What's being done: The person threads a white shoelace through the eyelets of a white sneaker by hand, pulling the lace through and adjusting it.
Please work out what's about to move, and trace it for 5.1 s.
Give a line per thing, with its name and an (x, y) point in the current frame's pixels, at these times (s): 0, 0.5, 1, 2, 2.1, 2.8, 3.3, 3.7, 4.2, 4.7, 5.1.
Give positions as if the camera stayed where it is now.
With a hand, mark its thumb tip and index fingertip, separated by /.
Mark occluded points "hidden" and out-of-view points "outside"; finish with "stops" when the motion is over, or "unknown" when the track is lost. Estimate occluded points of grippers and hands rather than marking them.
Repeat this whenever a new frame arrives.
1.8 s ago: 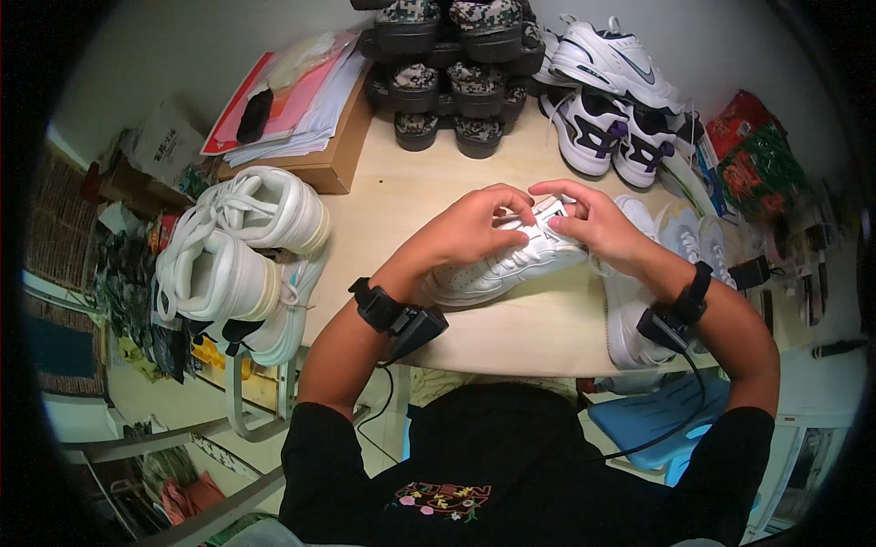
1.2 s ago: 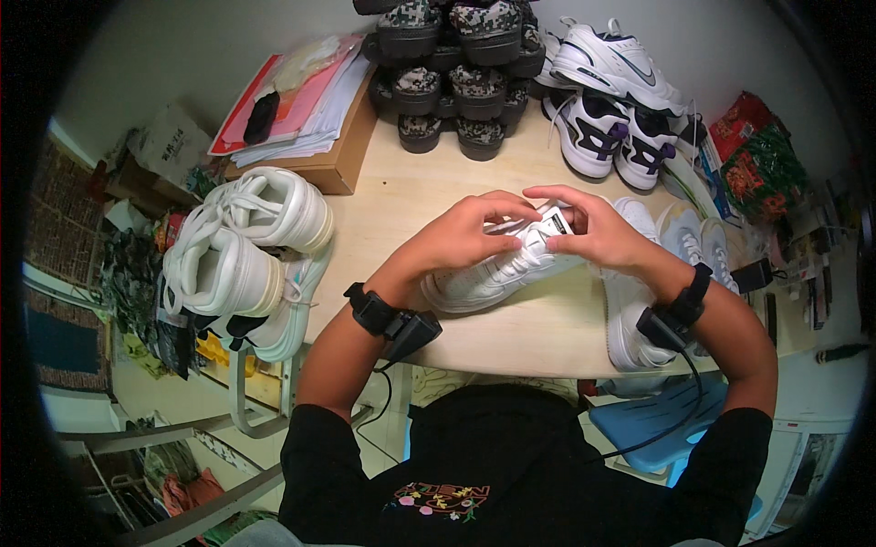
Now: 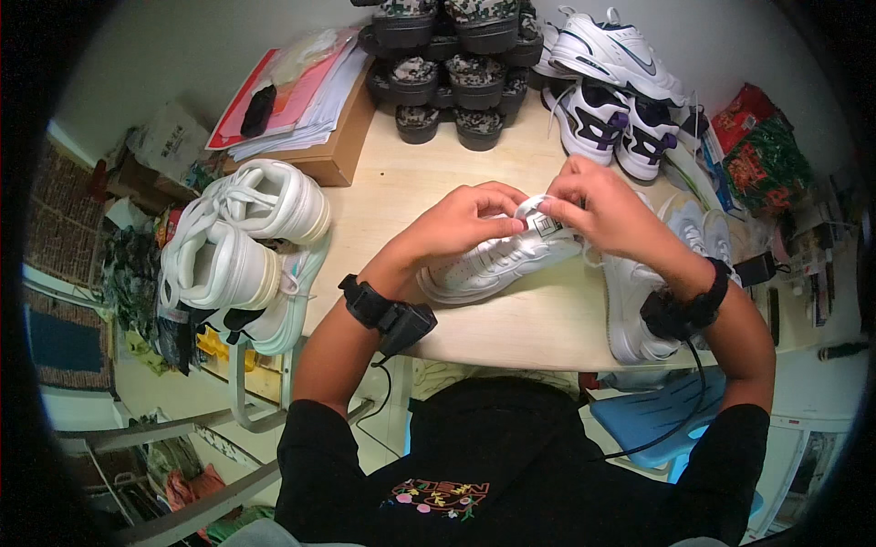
white shoelace: (530, 205) (529, 168) (527, 159) (514, 159) (512, 157) (505, 192) (516, 215) (516, 215) (508, 212) (506, 213) (519, 209)
left hand: (519, 228)/(522, 222) (521, 165)/(535, 173) (517, 161)/(524, 172) (502, 170)/(503, 169) (492, 166)/(494, 170) (496, 188)/(493, 185) (508, 211)/(508, 205) (508, 212)/(509, 208) (505, 210)/(505, 208) (505, 219)/(504, 211) (512, 205)/(512, 203)
right hand: (547, 200)/(548, 198) (541, 153)/(534, 162) (542, 155)/(522, 144) (535, 161)/(543, 160) (538, 159)/(547, 159) (533, 192)/(538, 185) (544, 229)/(540, 224) (538, 224)/(538, 220) (531, 215)/(536, 209) (555, 180)/(574, 174) (525, 213)/(527, 211)

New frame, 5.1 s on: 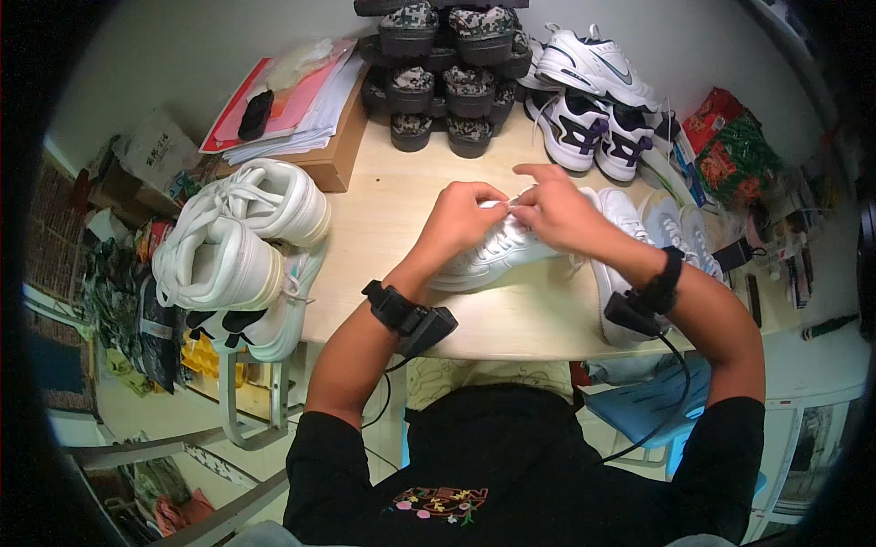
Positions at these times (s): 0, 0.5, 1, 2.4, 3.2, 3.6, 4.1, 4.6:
left hand: (503, 206)/(501, 205) (503, 209)/(496, 202) (498, 192)/(493, 155) (488, 203)/(492, 200) stops
right hand: (516, 212)/(517, 211) (560, 163)/(568, 161) (528, 194)/(532, 216) (504, 218)/(506, 224) (507, 218)/(509, 228) (506, 216)/(506, 220) stops

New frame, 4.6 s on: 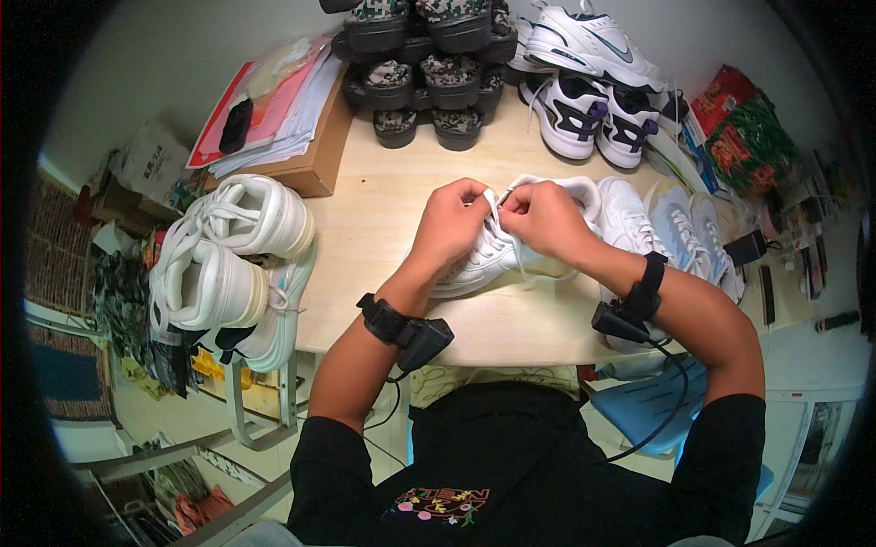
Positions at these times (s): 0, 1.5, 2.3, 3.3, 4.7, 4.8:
white shoelace: (493, 211) (493, 212) (495, 215) (493, 217) (517, 231) (520, 231)
left hand: (489, 199)/(490, 201) (491, 196)/(494, 202) (489, 203)/(492, 203) (485, 226)/(488, 205) (500, 248)/(505, 231) (503, 250)/(511, 232)
right hand: (502, 217)/(506, 217) (500, 212)/(500, 216) (505, 209)/(504, 221) (510, 214)/(509, 222) (528, 220)/(517, 207) (527, 220)/(517, 208)

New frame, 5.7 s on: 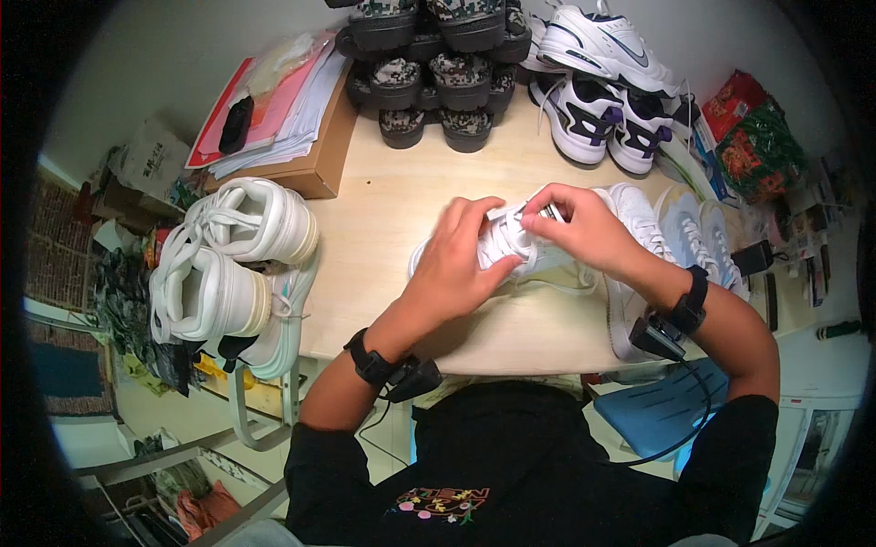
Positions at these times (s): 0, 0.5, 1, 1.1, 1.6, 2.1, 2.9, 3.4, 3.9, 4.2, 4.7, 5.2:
white shoelace: (524, 241) (529, 243) (534, 231) (535, 232) (549, 247) (563, 232) (559, 235) (551, 258) (536, 283) (537, 270) (547, 220) (531, 158)
left hand: (514, 262)/(502, 209) (514, 264)/(496, 209) (511, 256)/(498, 210) (512, 258)/(502, 210) (513, 262)/(500, 210) (511, 261)/(500, 209) (515, 261)/(501, 212) (510, 234)/(513, 212) (521, 261)/(521, 254) (526, 278)/(534, 268) (515, 261)/(554, 196) (455, 147)/(494, 104)
right hand: (529, 224)/(527, 214) (533, 215)/(532, 223) (540, 225)/(540, 240) (545, 226)/(544, 239) (548, 237)/(559, 246) (552, 209)/(554, 230) (558, 214)/(547, 233) (558, 261)/(567, 270) (538, 286)/(539, 308) (541, 268)/(544, 291) (555, 243)/(542, 262) (587, 228)/(565, 256)

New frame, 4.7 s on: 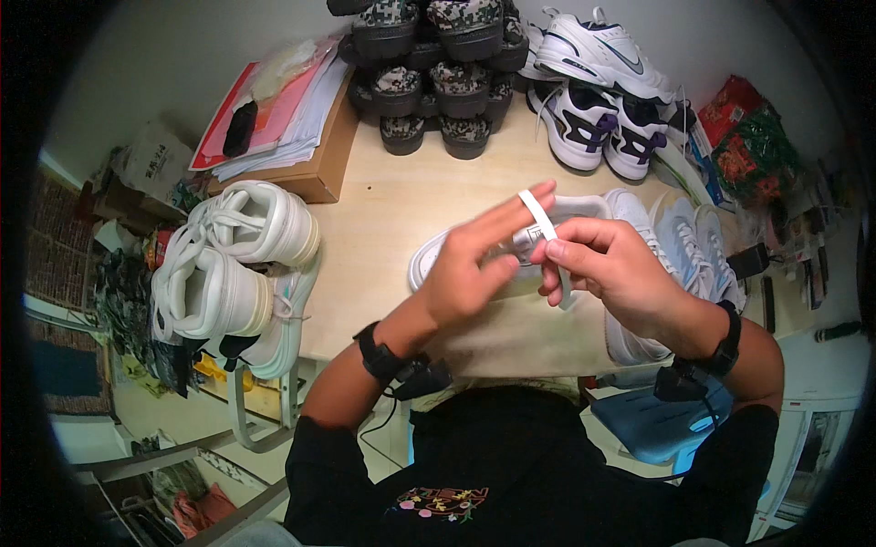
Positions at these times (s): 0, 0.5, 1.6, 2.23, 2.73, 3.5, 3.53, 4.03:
white shoelace: (542, 222) (527, 163) (529, 220) (528, 223) (529, 227) (528, 227) (529, 227) (536, 223)
left hand: (511, 262)/(549, 199) (454, 152)/(492, 110) (522, 217)/(518, 218) (525, 220)/(519, 217) (526, 219)/(517, 218) (524, 224)/(515, 212) (524, 226)/(515, 211) (517, 212)/(516, 195)
right hand: (550, 244)/(537, 262) (580, 229)/(559, 256) (541, 218)/(556, 226) (548, 226)/(558, 206) (551, 233)/(558, 211) (546, 216)/(552, 200) (546, 216)/(553, 200) (547, 203)/(553, 191)

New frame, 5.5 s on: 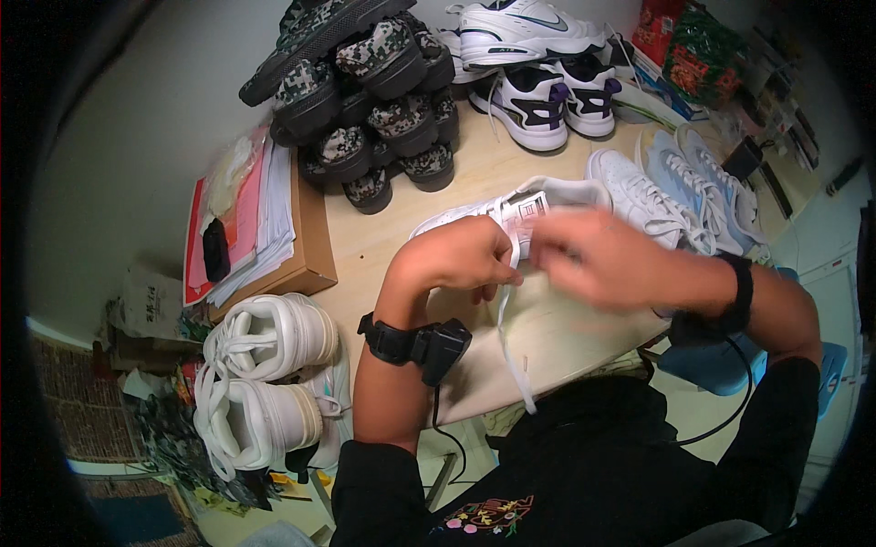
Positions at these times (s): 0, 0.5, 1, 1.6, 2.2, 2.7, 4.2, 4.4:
white sneaker: (512, 223) (518, 226) (501, 236) (513, 241) (516, 250) (520, 249) (520, 256) (521, 257)
white shoelace: (508, 284) (519, 281) (461, 223) (507, 228) (527, 204) (589, 171) (527, 247) (528, 229)
left hand: (516, 282)/(495, 285) (524, 296)/(500, 295) (461, 200)/(454, 201) (506, 221)/(510, 196) (525, 226)/(521, 213) (526, 227)/(521, 224) (526, 257)/(524, 240) (519, 253)/(515, 237)
right hand: (548, 263)/(512, 230) (541, 218)/(522, 181) (547, 237)/(550, 222) (552, 203)/(543, 200) (548, 172)/(526, 179) (610, 159)/(529, 105) (535, 242)/(517, 205) (535, 237)/(527, 212)

